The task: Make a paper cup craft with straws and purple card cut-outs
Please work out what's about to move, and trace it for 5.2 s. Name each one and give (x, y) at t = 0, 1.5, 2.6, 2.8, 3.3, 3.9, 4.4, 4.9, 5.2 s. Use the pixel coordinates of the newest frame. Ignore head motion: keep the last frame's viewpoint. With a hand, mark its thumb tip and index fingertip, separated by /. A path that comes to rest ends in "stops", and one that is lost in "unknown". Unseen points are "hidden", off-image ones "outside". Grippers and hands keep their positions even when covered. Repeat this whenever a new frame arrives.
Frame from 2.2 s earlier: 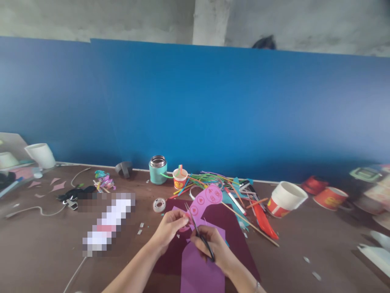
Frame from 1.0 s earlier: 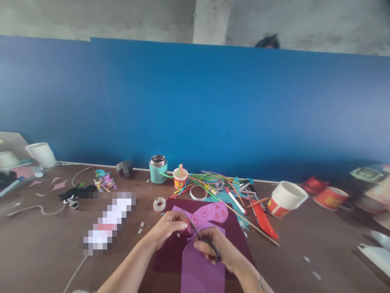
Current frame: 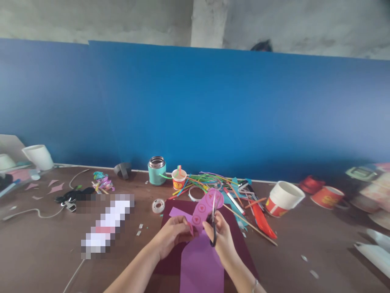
black-handled scissors: (214, 222) (206, 227) (210, 221) (210, 222) (208, 223) (198, 232) stops
purple card piece with red drawings: (206, 207) (185, 209) (190, 210) (189, 210) (186, 207) (173, 217) stops
left hand: (192, 228)/(187, 228) (184, 210)/(183, 215) (190, 214)/(192, 230) (190, 213)/(191, 228) (186, 210)/(183, 222) (188, 213)/(190, 220) (191, 216)/(194, 218) (192, 214)/(192, 215) (191, 215)/(190, 217)
right hand: (202, 221)/(209, 222) (196, 225)/(195, 227) (201, 219)/(207, 233) (201, 220)/(207, 233) (199, 221)/(202, 228) (190, 230)/(192, 237) stops

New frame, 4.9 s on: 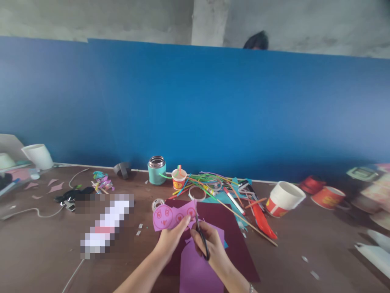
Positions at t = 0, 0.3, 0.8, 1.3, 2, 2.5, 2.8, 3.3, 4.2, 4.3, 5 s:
purple card piece with red drawings: (174, 216) (173, 216) (172, 215) (173, 209) (176, 205) (179, 203) (181, 201) (183, 201) (187, 200) (188, 200) (195, 201)
left hand: (192, 215)/(192, 215) (191, 215)/(190, 217) (192, 219)/(189, 220) (191, 215)/(189, 217) (190, 216)/(192, 217) (191, 215)/(191, 223) (189, 214)/(191, 218) (191, 216)/(192, 220) (190, 217)/(191, 222) (191, 218)/(191, 223) (189, 216)/(186, 222)
right hand: (188, 232)/(194, 237) (188, 233)/(192, 237) (187, 233)/(191, 238) (188, 232)/(192, 239) (187, 235)/(192, 239) (188, 234)/(192, 239) (188, 234)/(193, 241) (188, 236)/(193, 227) stops

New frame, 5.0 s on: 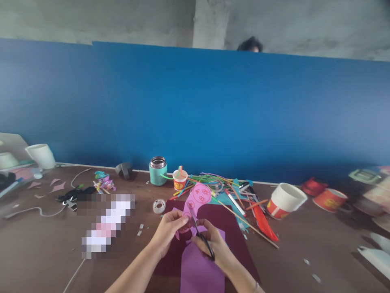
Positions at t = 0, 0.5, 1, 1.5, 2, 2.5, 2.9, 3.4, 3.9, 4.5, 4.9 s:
purple card piece with red drawings: (196, 202) (200, 203) (205, 208) (206, 213) (207, 222) (207, 225) (207, 225) (208, 224) (208, 229) stops
right hand: (191, 237)/(195, 227) (190, 238)/(194, 227) (190, 238)/(195, 228) (190, 239)/(194, 233) (189, 242)/(194, 241) (191, 242)/(195, 242) (193, 244)/(195, 243) (195, 247)/(198, 247) (197, 250)/(200, 248) (196, 248)/(198, 248) (196, 246)/(197, 247)

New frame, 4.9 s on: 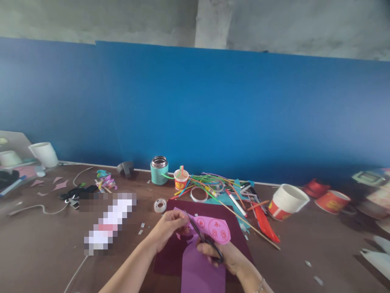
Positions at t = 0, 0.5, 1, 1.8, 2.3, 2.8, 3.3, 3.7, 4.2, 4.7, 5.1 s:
black-handled scissors: (202, 237) (203, 238) (203, 240) (207, 233) (213, 231) (215, 224) (203, 230) stops
purple card piece with red drawings: (211, 229) (212, 229) (212, 229) (207, 225) (198, 215) (176, 203) (189, 209) stops
left hand: (190, 218)/(186, 225) (190, 220)/(185, 224) (190, 223)/(186, 229) (182, 225)/(183, 227) (193, 227)/(193, 224) (181, 208)/(180, 212) (191, 215)/(191, 222) (193, 216)/(190, 229) stops
right hand: (197, 246)/(199, 247) (198, 248)/(200, 249) (200, 251)/(202, 251) (202, 243)/(205, 244) (206, 234)/(208, 238) (205, 224)/(204, 224) (193, 230)/(193, 235) (195, 227)/(196, 235) stops

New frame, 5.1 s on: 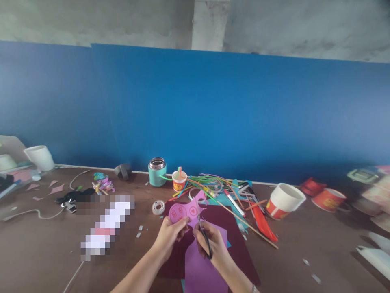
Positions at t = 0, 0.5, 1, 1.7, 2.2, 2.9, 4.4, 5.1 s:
black-handled scissors: (202, 230) (201, 231) (198, 234) (198, 234) stops
left hand: (190, 216)/(187, 229) (186, 213)/(183, 224) (191, 216)/(188, 225) (191, 216)/(187, 225) (188, 213)/(185, 217) (187, 212)/(184, 219) (189, 218)/(183, 226) (189, 217)/(184, 226)
right hand: (194, 229)/(196, 236) (193, 230)/(195, 237) (187, 236)/(192, 239) (189, 233)/(193, 240) (189, 234)/(191, 240) (187, 239)/(189, 223) (192, 244)/(191, 230) (193, 245)/(192, 229)

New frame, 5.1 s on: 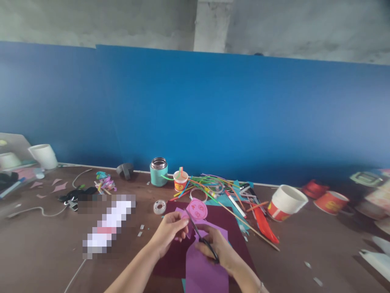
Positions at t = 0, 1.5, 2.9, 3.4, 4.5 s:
purple card piece with red drawings: (196, 211) (201, 216) (202, 226) (205, 228) (205, 230)
right hand: (194, 245)/(193, 229) (195, 244)/(194, 231) (193, 244)/(192, 236) (195, 245)/(192, 234) (198, 249)/(194, 242)

